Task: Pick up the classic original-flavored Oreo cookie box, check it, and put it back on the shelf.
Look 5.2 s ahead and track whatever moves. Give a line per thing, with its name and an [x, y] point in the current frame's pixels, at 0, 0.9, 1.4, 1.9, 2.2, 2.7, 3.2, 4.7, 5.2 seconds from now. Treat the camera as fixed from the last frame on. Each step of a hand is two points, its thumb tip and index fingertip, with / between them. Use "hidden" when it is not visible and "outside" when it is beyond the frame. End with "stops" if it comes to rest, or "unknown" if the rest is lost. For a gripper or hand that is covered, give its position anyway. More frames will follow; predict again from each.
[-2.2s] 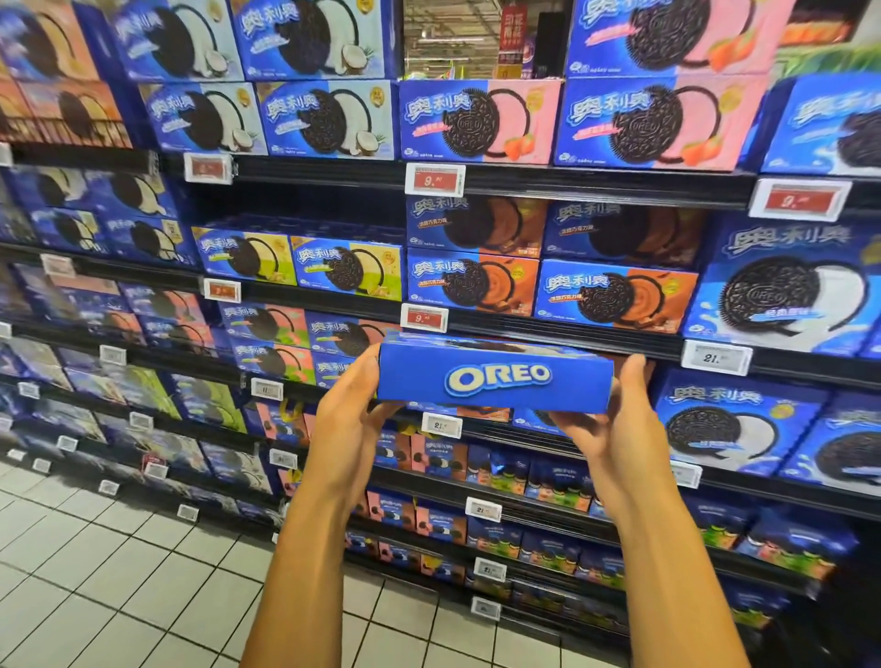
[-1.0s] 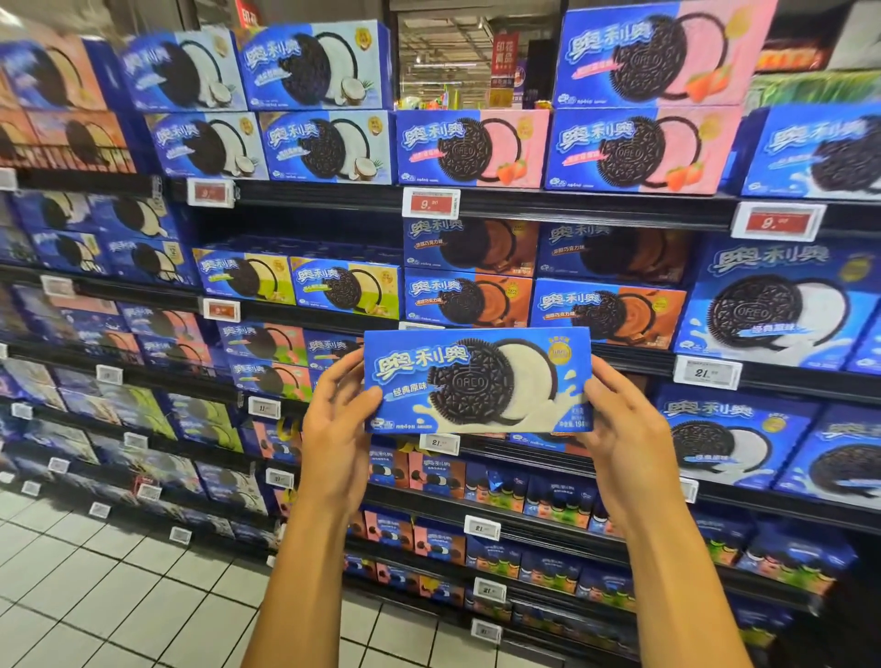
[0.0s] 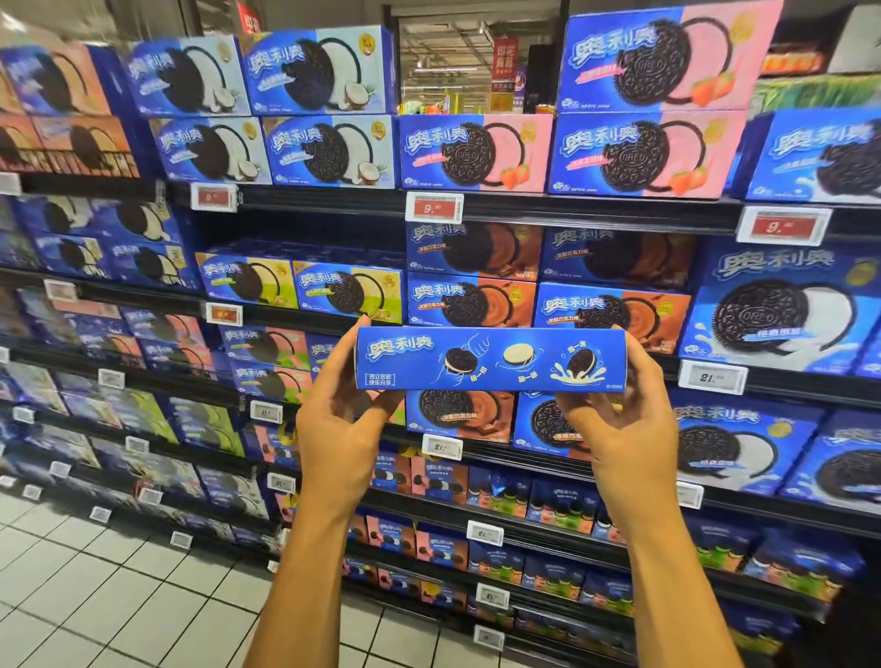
slim blue original Oreo box: [490, 359] [475, 395] [472, 384] [453, 370] [456, 369] [464, 377] [466, 376] [502, 368] [483, 368]
left hand: [400, 391]/[361, 328] [393, 381]/[386, 355] [396, 373]/[373, 337] [419, 371]/[446, 358] [363, 371]/[408, 350] [368, 388]/[415, 370] [370, 388]/[414, 374] [406, 370]/[407, 342] [367, 369]/[383, 348]
right hand: [555, 400]/[606, 335] [556, 389]/[572, 343] [573, 385]/[563, 347] [492, 365]/[468, 349] [564, 371]/[588, 341] [561, 378]/[565, 342] [565, 376]/[569, 341] [607, 363]/[553, 346] [600, 365]/[568, 342]

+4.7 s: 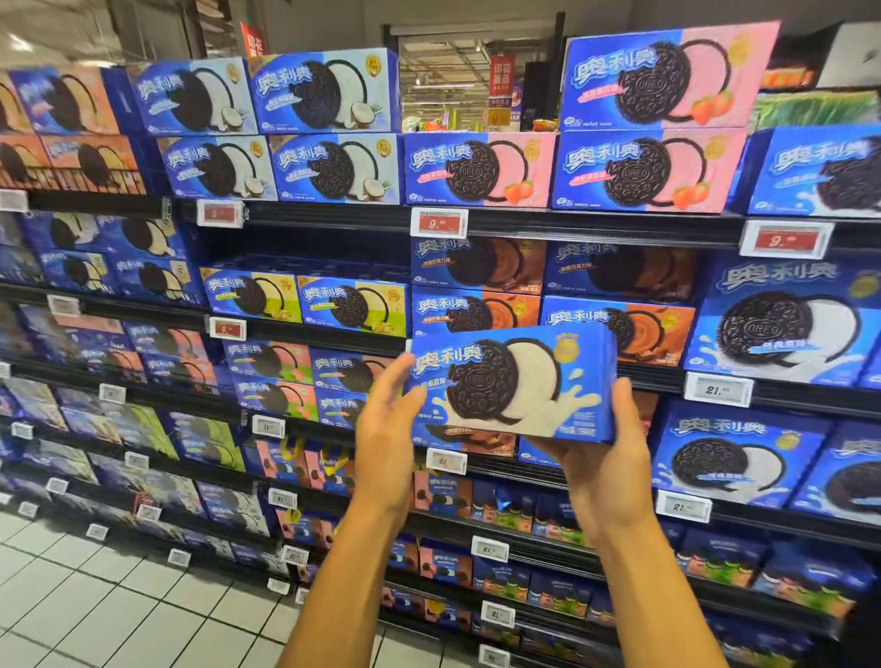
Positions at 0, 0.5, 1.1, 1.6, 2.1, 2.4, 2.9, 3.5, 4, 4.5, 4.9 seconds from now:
slim blue original Oreo box: [511, 383] [491, 383] [502, 382] [504, 381] [488, 368] [498, 355] [518, 340] [523, 338] [509, 325] [516, 312] [536, 314]
left hand: [414, 385]/[414, 357] [374, 385]/[390, 363] [412, 389]/[415, 352] [471, 405]/[447, 347] [372, 373]/[381, 344] [377, 350]/[405, 345] [392, 324]/[423, 326] [388, 338]/[398, 312] [393, 357]/[371, 281] [397, 344]/[375, 271] [416, 342]/[398, 265]
right hand: [616, 378]/[561, 361] [608, 379]/[575, 357] [572, 392]/[567, 360] [555, 401]/[540, 383] [591, 364]/[576, 345] [619, 335]/[586, 329] [642, 319]/[609, 314] [654, 346]/[642, 307] [619, 361]/[646, 294] [619, 355]/[666, 294] [617, 364]/[670, 294]

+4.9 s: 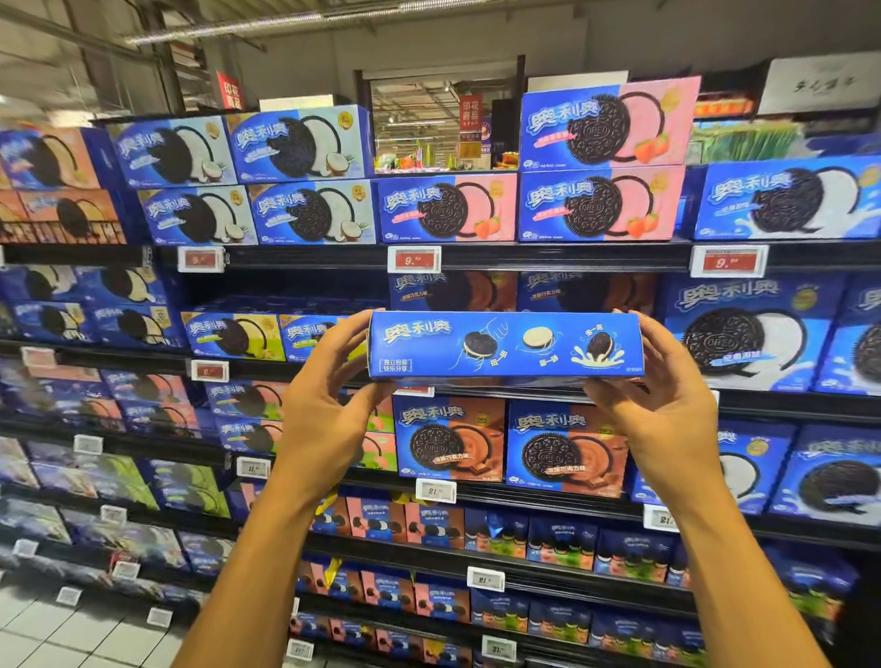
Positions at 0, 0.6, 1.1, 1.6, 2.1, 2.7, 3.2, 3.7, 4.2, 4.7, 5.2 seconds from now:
slim blue original Oreo box: [505, 346] [508, 378] [495, 374] [479, 362] [481, 362] [492, 337] [578, 328] [628, 321] [772, 223] [821, 107] [782, 123]
left hand: [396, 378]/[374, 309] [403, 374]/[410, 346] [473, 375]/[472, 352] [376, 373]/[421, 348] [378, 376]/[422, 349] [464, 350]/[484, 328] [529, 352]/[527, 310] [540, 303]/[535, 285] [683, 209]/[662, 195] [761, 98]/[751, 71] [749, 115]/[748, 92]
right hand: [584, 387]/[623, 321] [620, 363]/[593, 336] [550, 377]/[543, 343] [570, 363]/[578, 323] [580, 369]/[589, 327] [529, 334]/[549, 292] [670, 315]/[627, 334] [787, 300]/[748, 284] outside outside outside

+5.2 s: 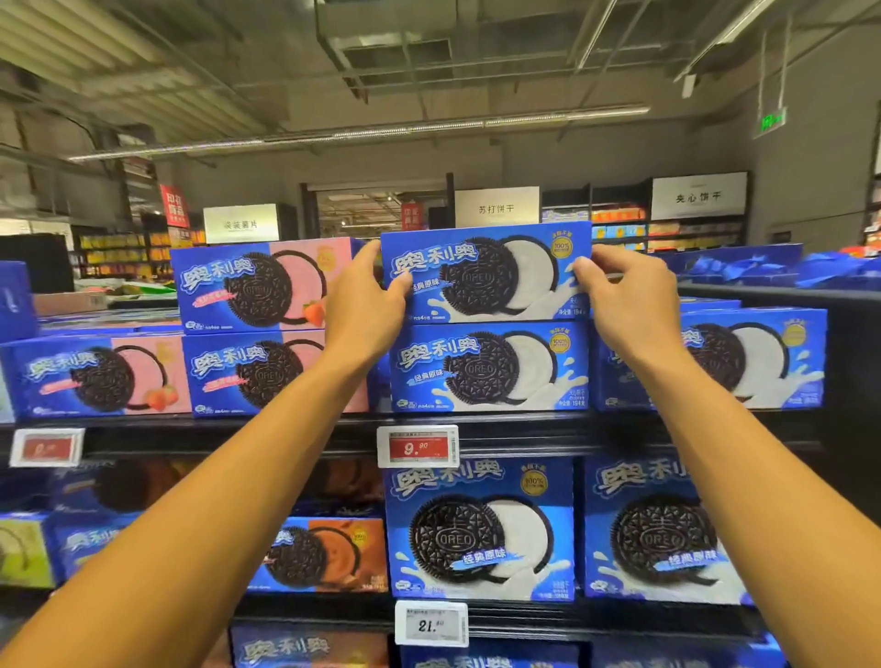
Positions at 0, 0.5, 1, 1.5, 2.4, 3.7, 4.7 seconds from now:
large square blue original Oreo box: [479, 529] [479, 529] [479, 529] [479, 528] [474, 571] outside outside
left hand: [409, 276]/[408, 251] [410, 285]/[411, 258] [359, 518]/[359, 479] [405, 526]/[374, 488] [394, 553]/[387, 505] outside outside
right hand: [582, 255]/[570, 258] [577, 258]/[584, 246] [611, 494]/[618, 485] [556, 537]/[573, 515] [585, 566]/[578, 554] outside outside

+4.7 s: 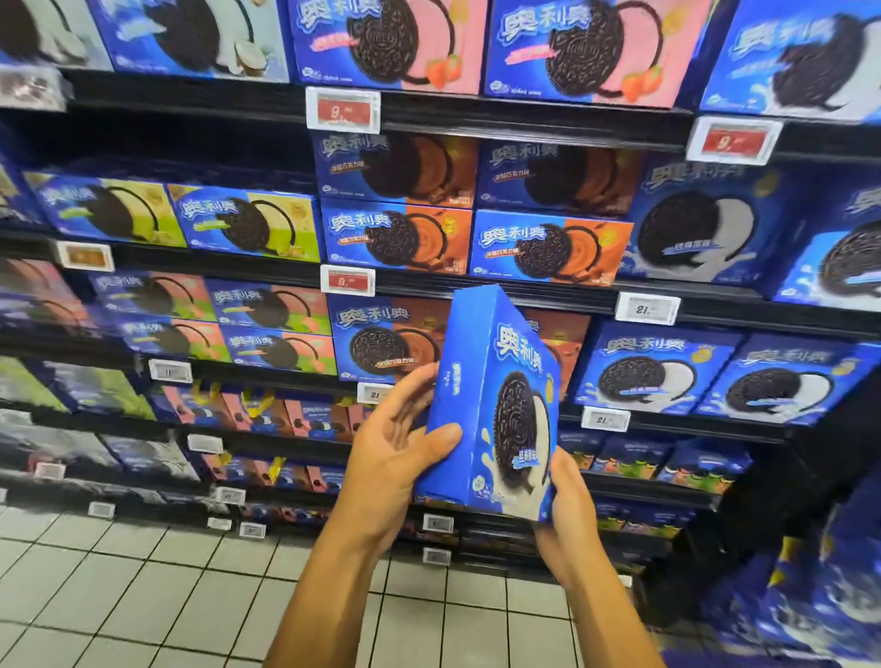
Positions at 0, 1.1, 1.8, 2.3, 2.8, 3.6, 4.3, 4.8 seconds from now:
large square blue original Oreo box: [491, 405] [465, 383] [447, 364] [439, 354] [439, 365] [463, 362] [433, 337] [424, 341]
left hand: [459, 438]/[441, 375] [381, 400]/[366, 350] [365, 388]/[355, 350] [394, 374]/[409, 357] [395, 361]/[406, 353] [375, 357]/[353, 310] [448, 341]/[453, 313] [303, 331]/[356, 322]
right hand: [548, 451]/[523, 448] [563, 405]/[565, 389] [561, 389]/[543, 364] [473, 392]/[481, 350] [468, 404]/[482, 358] [578, 384]/[539, 369] [447, 361]/[444, 319] [537, 358]/[558, 328]

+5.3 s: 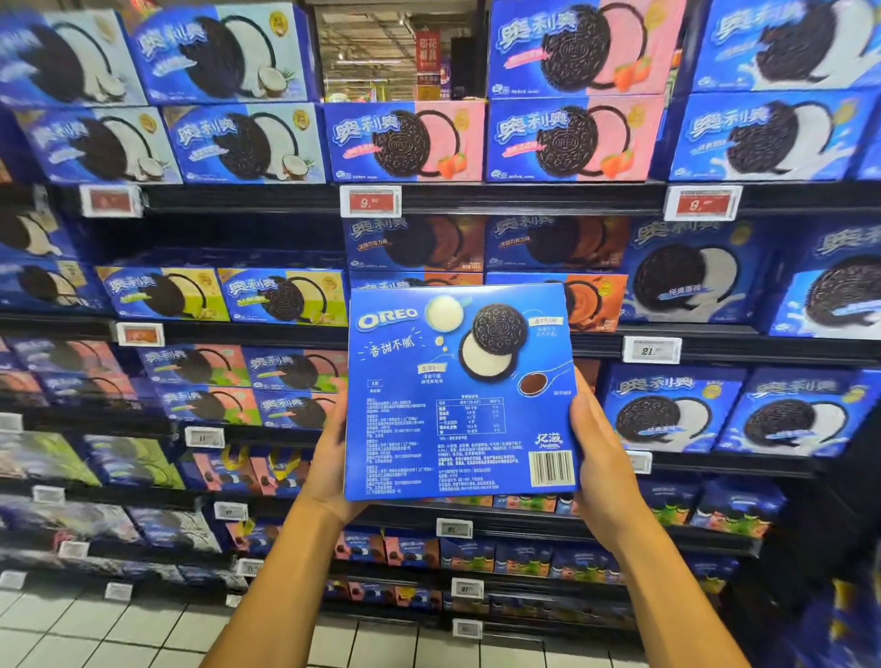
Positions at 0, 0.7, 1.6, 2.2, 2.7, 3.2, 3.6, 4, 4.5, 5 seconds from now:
large square blue original Oreo box: [461, 391] [479, 381] [480, 370] [510, 384] [514, 394] [500, 387] [499, 389] [502, 395] [511, 380] [507, 379]
left hand: [345, 393]/[392, 383] [360, 386]/[394, 363] [375, 362]/[411, 342] [478, 378]/[504, 365] [396, 387]/[416, 385] [403, 383]/[422, 388] [410, 380]/[423, 387] [397, 369]/[406, 354] [403, 372]/[420, 396] [400, 360]/[414, 330]
right hand: [571, 390]/[554, 356] [588, 393]/[576, 355] [575, 373]/[568, 346] [523, 382]/[517, 360] [620, 382]/[571, 374] [612, 381]/[587, 363] [614, 381]/[586, 366] [600, 389]/[589, 360] [621, 346]/[579, 369] [605, 394]/[587, 350]

